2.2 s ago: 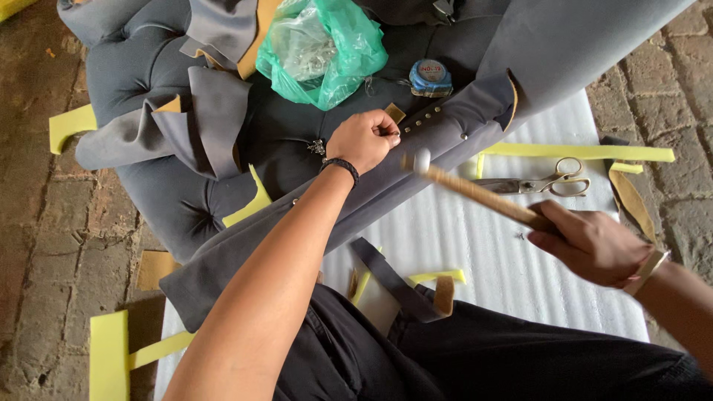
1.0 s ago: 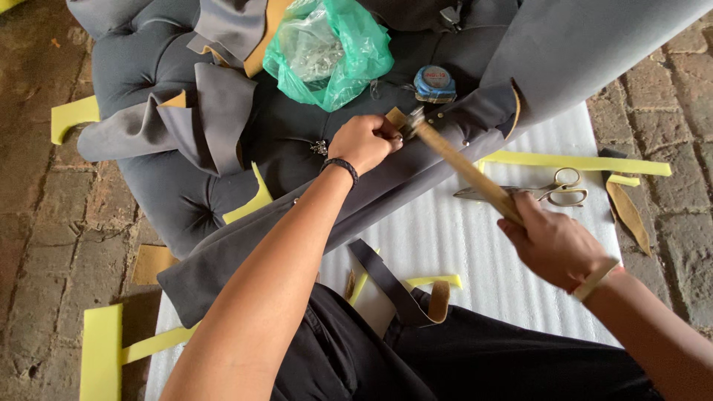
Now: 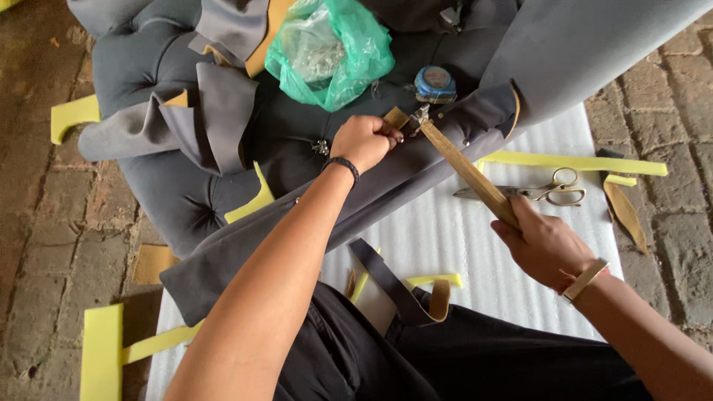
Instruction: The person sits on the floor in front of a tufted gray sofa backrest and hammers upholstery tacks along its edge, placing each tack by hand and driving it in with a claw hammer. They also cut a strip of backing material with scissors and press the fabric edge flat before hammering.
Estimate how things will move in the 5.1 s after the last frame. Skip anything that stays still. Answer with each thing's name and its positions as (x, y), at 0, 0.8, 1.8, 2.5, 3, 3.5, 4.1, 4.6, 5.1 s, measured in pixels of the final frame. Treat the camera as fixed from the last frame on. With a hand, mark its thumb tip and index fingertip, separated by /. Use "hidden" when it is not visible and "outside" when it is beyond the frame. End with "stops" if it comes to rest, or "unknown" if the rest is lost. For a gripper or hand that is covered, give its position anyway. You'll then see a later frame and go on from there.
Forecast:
wooden-handled hammer: (488, 194) (486, 194) (486, 173) (509, 184) (492, 185) (519, 259) (488, 257) stops
left hand: (392, 140)/(397, 136) (375, 135)/(388, 118) (374, 127)/(384, 110) (380, 129)/(384, 114) (382, 130)/(390, 121) (386, 138)/(391, 132) (345, 130)/(344, 125) (314, 143)/(310, 141) (367, 123)/(363, 110)
right hand: (494, 228)/(513, 224) (490, 227)/(508, 228) (516, 215)/(540, 196) (510, 220)/(532, 213) (506, 221)/(522, 214) (520, 263)/(518, 249) (506, 221)/(503, 212) (487, 215)/(487, 208) (400, 123)/(397, 130)

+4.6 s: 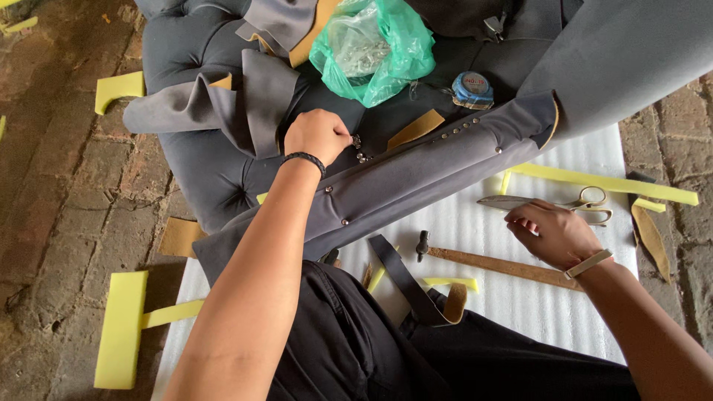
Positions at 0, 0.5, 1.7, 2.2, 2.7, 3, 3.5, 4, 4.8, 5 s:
wooden-handled hammer: (507, 267) (507, 267) (507, 267) (507, 267) (516, 274) (545, 253) (515, 210) (520, 209) (537, 209) (525, 209)
silver upholstery tack: (355, 140) hidden (441, 137) (445, 139) (448, 141) (445, 141) (440, 144) stops
left hand: (347, 139)/(343, 136) (403, 124)/(401, 111) (427, 146)/(428, 142) (443, 146)/(440, 137) (444, 147)/(437, 141) (440, 149)/(435, 143) (437, 149)/(428, 139) (438, 150)/(432, 141) (419, 143)/(425, 134) (412, 138)/(419, 130)
right hand: (511, 227)/(511, 220) (437, 127)/(432, 134) (448, 138)/(449, 143) (453, 141)/(463, 148) (509, 292)/(507, 260) (544, 270)/(544, 248) (506, 234)/(518, 213) (514, 232)/(525, 221) (519, 238)/(527, 227) (527, 225)/(518, 237)

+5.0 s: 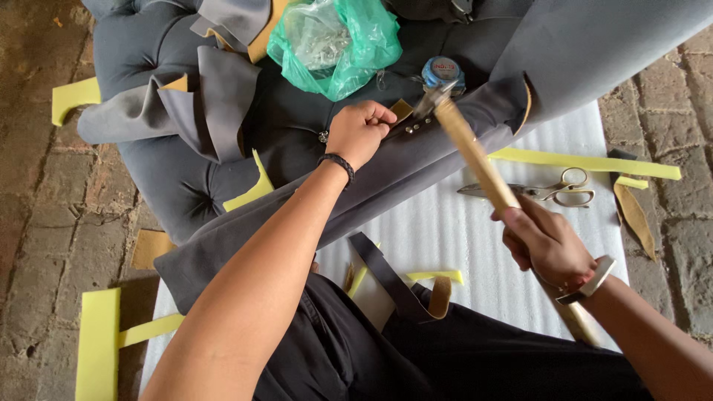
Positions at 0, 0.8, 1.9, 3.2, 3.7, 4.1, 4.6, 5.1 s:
wooden-handled hammer: (499, 194) (492, 200) (484, 205) (493, 181) (494, 155) (436, 93) (428, 100) (420, 105)
silver upholstery tack: hidden hidden hidden hidden (328, 132) (406, 119) (413, 129) hidden
left hand: (385, 127)/(392, 118) (383, 127)/(388, 117) (379, 126)/(388, 115) (321, 129)/(323, 123) (319, 123)/(318, 124) (401, 124)/(403, 121) (392, 133)/(390, 127) (392, 143)/(394, 134)
right hand: (506, 209)/(498, 221) (502, 204)/(493, 223) (488, 217)/(490, 238) (483, 208)/(490, 214) (473, 188)/(474, 190) (413, 125)/(411, 129) (411, 118)/(418, 126) (412, 131)/(421, 137)

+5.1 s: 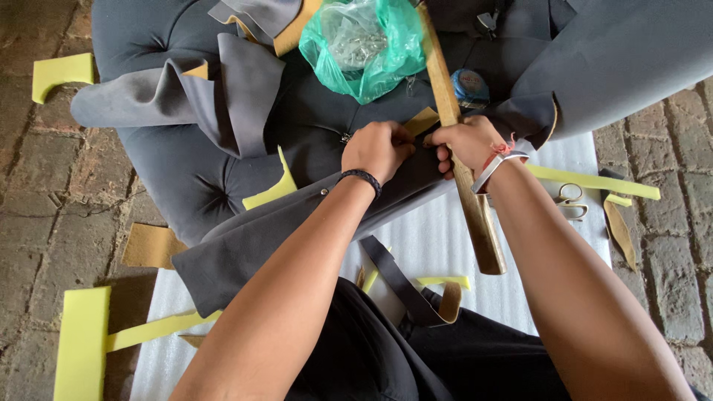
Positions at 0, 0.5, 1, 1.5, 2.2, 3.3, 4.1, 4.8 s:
wooden-handled hammer: (449, 117) (447, 126) (447, 130) (527, 207) (499, 219) (493, 209) (488, 211) (523, 195)
left hand: (407, 150)/(409, 141) (411, 149)/(410, 140) (416, 147)/(408, 138) (405, 153)/(404, 146) (401, 155)/(400, 145) (400, 140)/(404, 141) (388, 140)/(393, 142) (379, 139)/(392, 144)
right hand: (428, 139)/(436, 146) (428, 139)/(434, 142) (424, 129)/(425, 147) (526, 219)/(521, 234) (502, 239)/(512, 251) (497, 229)/(501, 244) (491, 229)/(490, 236) (517, 231)/(503, 224)

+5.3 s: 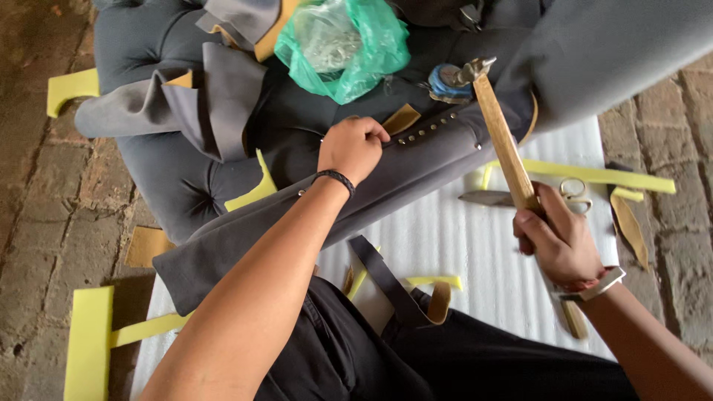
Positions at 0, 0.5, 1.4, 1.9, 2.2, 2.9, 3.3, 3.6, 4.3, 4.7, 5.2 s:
wooden-handled hammer: (519, 184) (498, 284) stops
large metal scissors: (533, 200) (533, 208) (508, 232) (436, 220) (468, 198) (497, 173) (476, 203) (482, 203) (520, 228) (494, 202) (497, 205)
left hand: (371, 138)/(382, 141) (370, 141)/(380, 143) (414, 141)/(401, 132) (402, 116)/(402, 126) (399, 117)/(389, 123) (399, 145)/(394, 142) (395, 139)/(392, 139) (393, 140)/(391, 138) (392, 105)/(392, 106) (309, 109)/(316, 106) (329, 134)/(335, 135)
right hand: (526, 218)/(522, 206) (523, 234)/(521, 217) (516, 256)/(531, 242) (471, 272)/(451, 260) (479, 247)/(491, 262) (508, 183)/(570, 211) (483, 243)/(519, 263) (495, 236)/(523, 256) (529, 256)/(552, 252) (543, 225)/(527, 197) (494, 307)/(473, 264)

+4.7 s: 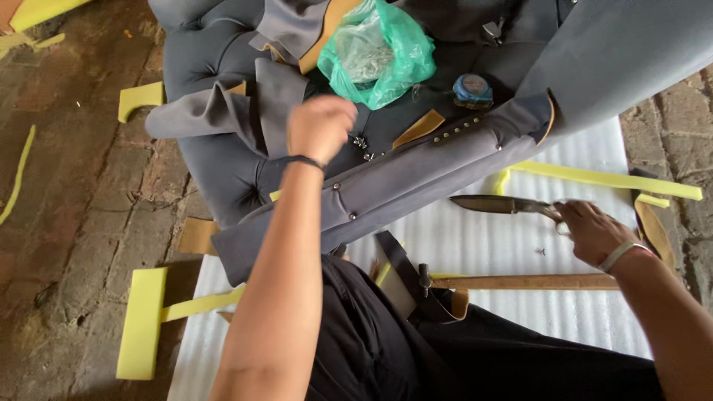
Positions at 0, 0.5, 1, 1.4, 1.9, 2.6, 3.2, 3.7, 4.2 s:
wooden-handled hammer: (518, 282) (523, 284) (541, 211) (473, 116) (461, 119) (453, 127) (457, 127) (454, 128) (533, 200)
silver upholstery tack: hidden hidden (420, 136) (437, 133) (443, 141) hidden hidden hidden (437, 147)
left hand: (346, 117)/(351, 114) (361, 140)/(367, 141) (413, 128)/(415, 129) (434, 130)/(433, 134) (427, 153)/(423, 149) (427, 154)/(426, 147) (426, 152)/(426, 145) (435, 155)/(428, 143) (434, 153)/(427, 147)
right hand: (569, 232)/(552, 205) (518, 312)/(496, 269) (518, 222)/(527, 204) (443, 128)/(443, 131) (447, 135)/(451, 141) (440, 144)/(450, 150) (440, 144)/(449, 151) (438, 145)/(447, 153) (538, 218)/(548, 220)

